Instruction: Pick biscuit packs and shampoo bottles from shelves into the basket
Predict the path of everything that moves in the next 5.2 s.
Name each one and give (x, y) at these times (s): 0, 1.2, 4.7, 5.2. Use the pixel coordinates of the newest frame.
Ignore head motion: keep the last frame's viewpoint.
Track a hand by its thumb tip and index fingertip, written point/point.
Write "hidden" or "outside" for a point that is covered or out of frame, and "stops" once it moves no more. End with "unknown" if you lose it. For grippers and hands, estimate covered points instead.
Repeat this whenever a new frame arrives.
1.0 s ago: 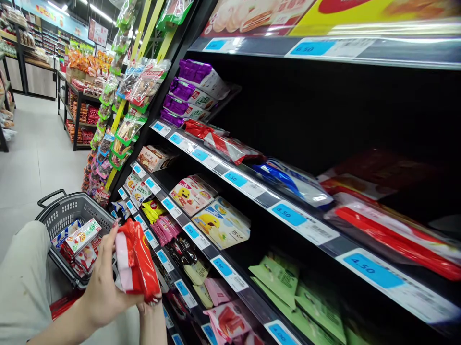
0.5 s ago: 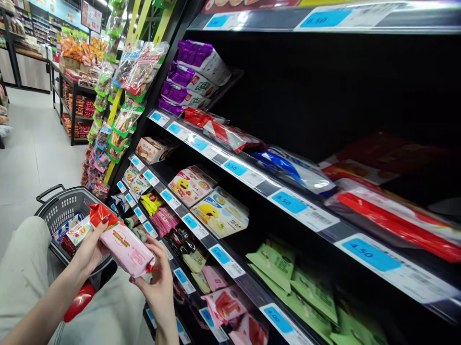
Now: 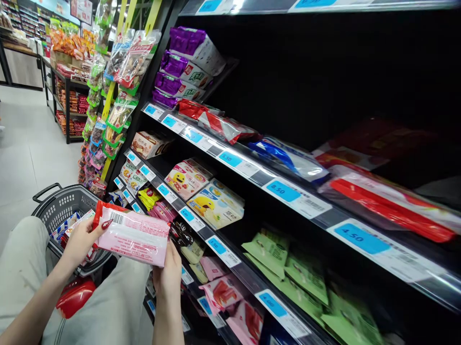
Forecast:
red and pink strawberry biscuit pack: (132, 235) (139, 271) hidden hidden
red and pink strawberry biscuit pack: (389, 201) (389, 201) (428, 163) outside
left hand: (109, 224)/(109, 224) (121, 285)/(136, 252) unknown
right hand: (162, 236)/(155, 232) (144, 214)/(134, 216) (361, 177)/(416, 186) outside

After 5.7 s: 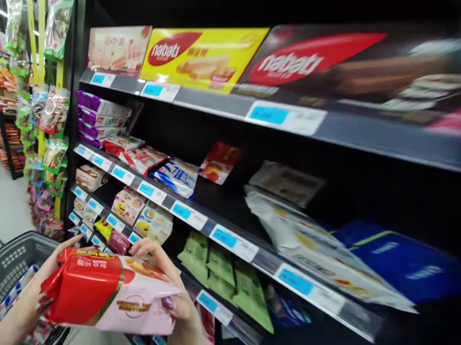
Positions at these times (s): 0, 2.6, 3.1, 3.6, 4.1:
red and pink strawberry biscuit pack: (112, 290) hidden (33, 337) (70, 300) (80, 285)

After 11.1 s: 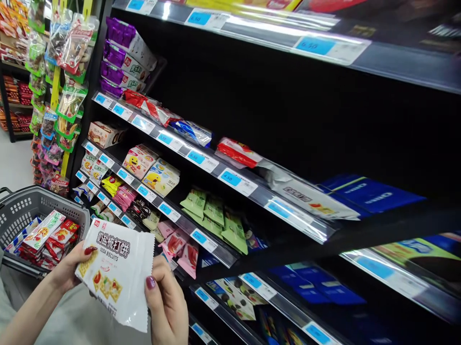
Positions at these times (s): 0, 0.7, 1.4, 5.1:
white soda biscuit pack: (115, 270) (121, 253) (122, 252) hidden
white soda biscuit pack: (310, 197) (310, 197) (310, 197) (301, 170)
left hand: (94, 253)/(104, 238) (99, 236)/(111, 272) (99, 234)/(113, 263) unknown
right hand: (150, 276)/(145, 292) (150, 251)/(154, 257) unknown

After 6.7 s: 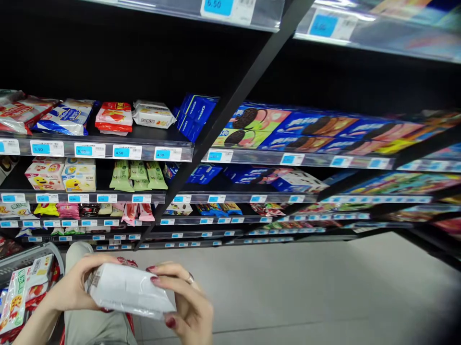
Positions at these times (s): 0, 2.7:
white soda biscuit pack: (131, 289) (98, 237)
left hand: (110, 305)/(122, 263) (70, 233)/(69, 235)
right hand: (166, 319)/(151, 281) (123, 233)/(125, 242)

